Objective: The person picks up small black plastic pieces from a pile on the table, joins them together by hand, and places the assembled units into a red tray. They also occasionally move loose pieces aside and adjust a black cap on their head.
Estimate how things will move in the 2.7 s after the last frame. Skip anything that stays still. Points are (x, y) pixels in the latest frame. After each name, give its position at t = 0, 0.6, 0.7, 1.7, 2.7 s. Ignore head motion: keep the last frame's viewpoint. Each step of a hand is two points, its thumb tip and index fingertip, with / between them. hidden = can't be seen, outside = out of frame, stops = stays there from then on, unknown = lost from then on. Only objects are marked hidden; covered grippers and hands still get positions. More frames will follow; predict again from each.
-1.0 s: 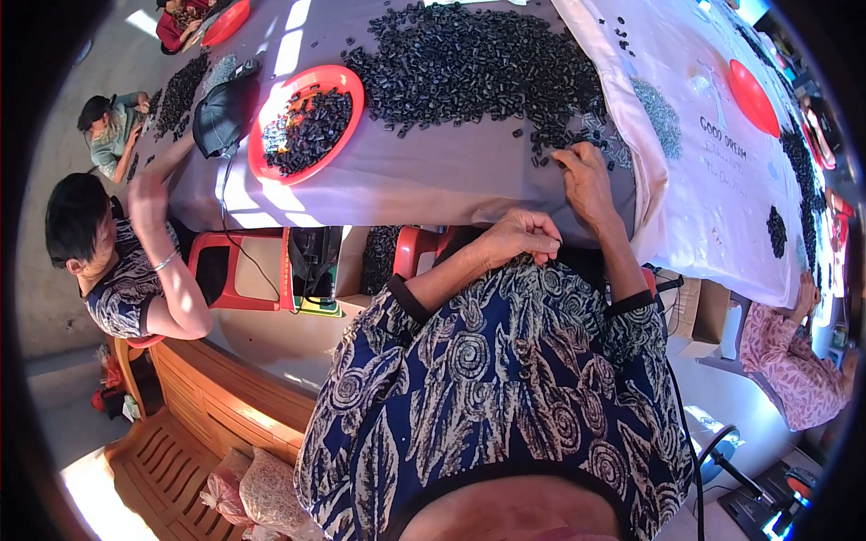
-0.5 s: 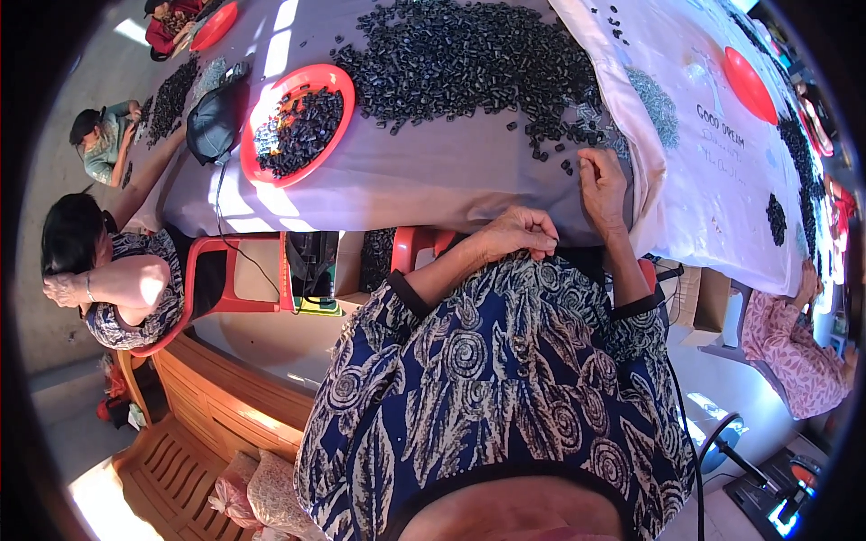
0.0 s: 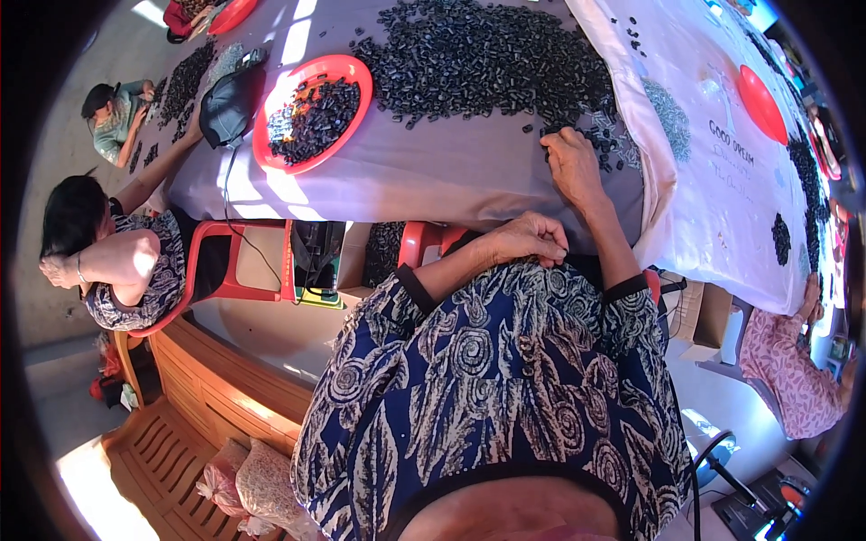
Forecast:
left hand: (563, 255)/(564, 253) (566, 256)/(565, 254) (566, 257)/(564, 254) (539, 196)/(540, 189) (533, 203)/(533, 205)
right hand: (554, 150)/(546, 141) (558, 143)/(564, 141) (562, 142)/(568, 141) (555, 187)/(548, 182) (550, 203)/(552, 206)

